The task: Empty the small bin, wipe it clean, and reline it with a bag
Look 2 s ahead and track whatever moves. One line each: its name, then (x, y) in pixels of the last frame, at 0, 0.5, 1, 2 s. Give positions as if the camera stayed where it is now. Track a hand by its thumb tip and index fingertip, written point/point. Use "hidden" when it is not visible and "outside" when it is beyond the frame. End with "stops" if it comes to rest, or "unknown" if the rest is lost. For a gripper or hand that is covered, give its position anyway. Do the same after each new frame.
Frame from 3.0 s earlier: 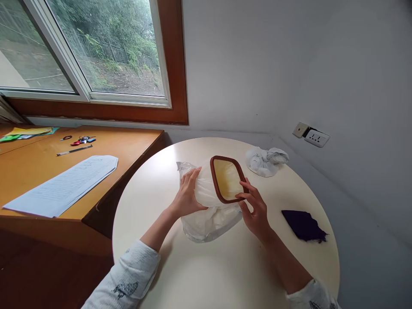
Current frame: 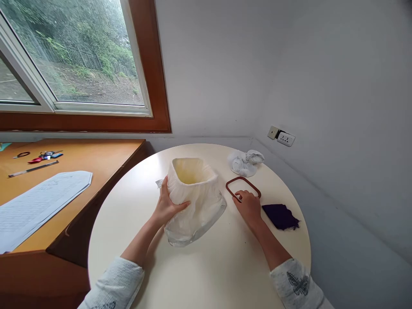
right hand: (236, 197)/(236, 197) (225, 198)/(224, 202) (227, 197)/(226, 201) (229, 192)/(230, 193)

